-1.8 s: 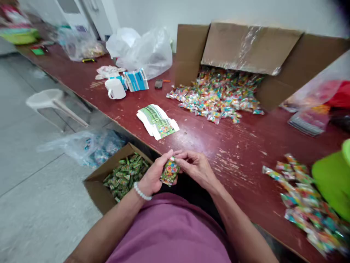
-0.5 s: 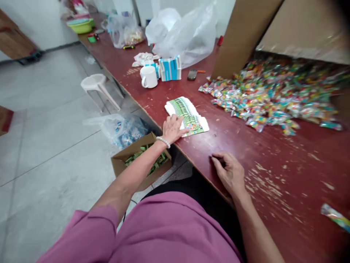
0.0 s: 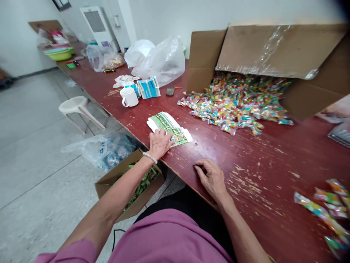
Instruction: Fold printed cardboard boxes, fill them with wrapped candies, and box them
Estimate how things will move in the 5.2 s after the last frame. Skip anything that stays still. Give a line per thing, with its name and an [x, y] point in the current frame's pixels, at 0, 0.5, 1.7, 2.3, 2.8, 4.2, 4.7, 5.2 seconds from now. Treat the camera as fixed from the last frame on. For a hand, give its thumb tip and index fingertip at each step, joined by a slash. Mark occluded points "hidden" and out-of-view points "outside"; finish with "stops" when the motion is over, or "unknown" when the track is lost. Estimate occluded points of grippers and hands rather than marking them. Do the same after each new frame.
green printed candy box: [178, 140] [183, 146] [194, 206] [198, 182] [192, 192] [189, 198] [184, 201] [159, 203]
colorful wrapped candy: hidden hidden hidden hidden hidden hidden [236, 129] [227, 134]
left hand: [175, 142]/[171, 137] [184, 148]/[175, 143] [196, 211]/[208, 197] [203, 189]/[198, 176] [196, 184]/[192, 169] [188, 168]/[199, 171] [187, 192]/[188, 186] [161, 210]/[165, 204]
right hand: [198, 166]/[195, 165] [198, 166]/[195, 165] [197, 183]/[196, 161] [204, 172]/[201, 168] [202, 172]/[197, 173] [194, 184]/[192, 188] [229, 126]/[228, 129] [223, 132]/[227, 134]

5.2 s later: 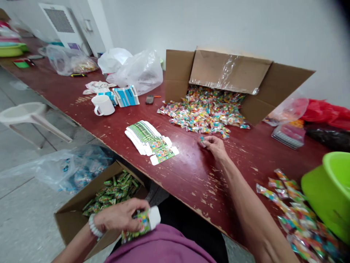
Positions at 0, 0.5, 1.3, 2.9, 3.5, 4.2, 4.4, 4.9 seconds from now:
green printed candy box: [139, 224] [165, 199] [162, 206] hidden hidden hidden hidden hidden
green printed candy box: [165, 155] [165, 155] [165, 155] [165, 156] [164, 160] [159, 209] [157, 201] [160, 208]
colorful wrapped candy: [203, 141] [177, 190] hidden hidden hidden hidden hidden hidden
left hand: [143, 231]/[147, 223] [172, 205]/[176, 192] [162, 176]/[174, 187] unknown
right hand: [200, 139]/[203, 141] [179, 186]/[177, 185] [169, 187]/[164, 186] [167, 163]/[172, 151] [175, 158]/[178, 155] [168, 184]/[164, 172] [167, 191]/[164, 175] [164, 202]/[163, 196]

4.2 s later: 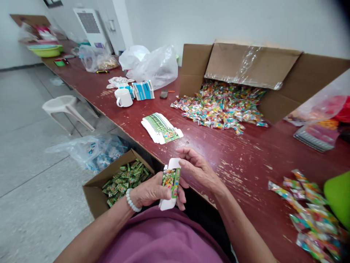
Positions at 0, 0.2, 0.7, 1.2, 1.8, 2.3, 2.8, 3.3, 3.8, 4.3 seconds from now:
green printed candy box: [171, 183] [169, 177] [171, 184] [169, 187] [178, 170] [179, 183] [176, 184] [177, 180] [174, 178] [169, 188]
left hand: [172, 194]/[186, 187] [177, 188]/[184, 184] [173, 179]/[179, 195] [184, 195]/[179, 196] [178, 174]/[169, 155] [181, 176]/[180, 171] [177, 165]/[186, 174] [176, 162]/[185, 185] [177, 158]/[184, 161] [171, 190]/[170, 183]
right hand: [180, 162]/[176, 153] [178, 168]/[176, 156] [175, 178]/[174, 172] [176, 181]/[181, 173] [185, 163]/[187, 154] [185, 168]/[188, 171] [184, 169]/[181, 170] [181, 165]/[183, 168] [180, 169]/[177, 168] [205, 120]/[203, 121]

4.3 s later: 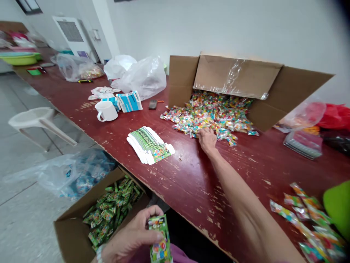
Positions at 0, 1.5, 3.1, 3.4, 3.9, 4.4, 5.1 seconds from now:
green printed candy box: [159, 239] [160, 227] hidden hidden hidden hidden hidden
green printed candy box: [161, 153] [161, 153] [160, 155] [161, 153] [151, 205] [153, 237] [154, 235]
left hand: [163, 239]/[161, 223] [164, 201]/[171, 203] [86, 205]/[90, 200] [102, 197]/[104, 191] [137, 199]/[148, 188] [156, 253]/[179, 240] [158, 240]/[175, 243]
right hand: [198, 134]/[196, 135] [166, 207]/[166, 205] [165, 155]/[172, 144] [164, 156]/[173, 149] [164, 186]/[166, 186] [161, 205]/[159, 200] [166, 218]/[165, 217]

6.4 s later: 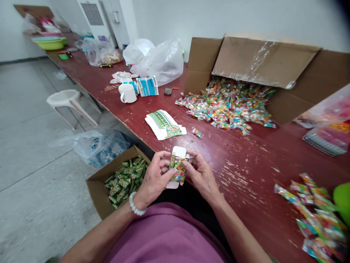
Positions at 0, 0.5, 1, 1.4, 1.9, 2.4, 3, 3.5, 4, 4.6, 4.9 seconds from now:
green printed candy box: [177, 168] [176, 176] [181, 177] [177, 180] [176, 177] [177, 175] [177, 175] [154, 190] [168, 174] stops
colorful wrapped candy: [197, 133] [197, 133] [197, 133] [197, 133] [197, 133] [197, 133] [197, 133] [192, 140] [173, 166] hidden hidden
left hand: [178, 169]/[173, 156] [179, 167]/[175, 157] [181, 170]/[178, 167] [179, 169]/[179, 167] [176, 164]/[180, 161] [177, 160]/[186, 164] [181, 168]/[183, 164] [157, 193]/[158, 187] [175, 179]/[177, 170] [170, 160]/[178, 165] [171, 159]/[179, 166]
right hand: [183, 162]/[183, 156] [184, 164]/[183, 159] [184, 163]/[182, 163] [183, 168]/[182, 170] [183, 165]/[184, 167] [181, 161]/[180, 164] [191, 141]/[189, 142] [193, 140]/[193, 141] [177, 166]/[170, 168] [177, 160]/[179, 152] [175, 161]/[177, 155]

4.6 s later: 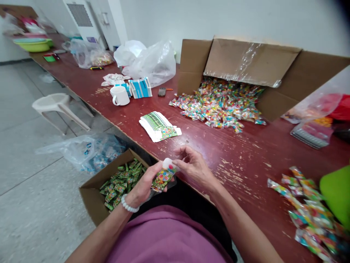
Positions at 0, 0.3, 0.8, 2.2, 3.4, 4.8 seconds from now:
green printed candy box: [168, 132] [168, 132] [168, 132] [168, 132] hidden [164, 166]
left hand: [166, 163]/[174, 167] [167, 162]/[175, 169] [166, 161]/[172, 164] [168, 160]/[175, 158] [125, 161]/[124, 158] [172, 173]/[171, 166]
right hand: [173, 162]/[175, 154] [171, 164]/[172, 157] [172, 167]/[170, 161] [167, 176]/[165, 169] unknown

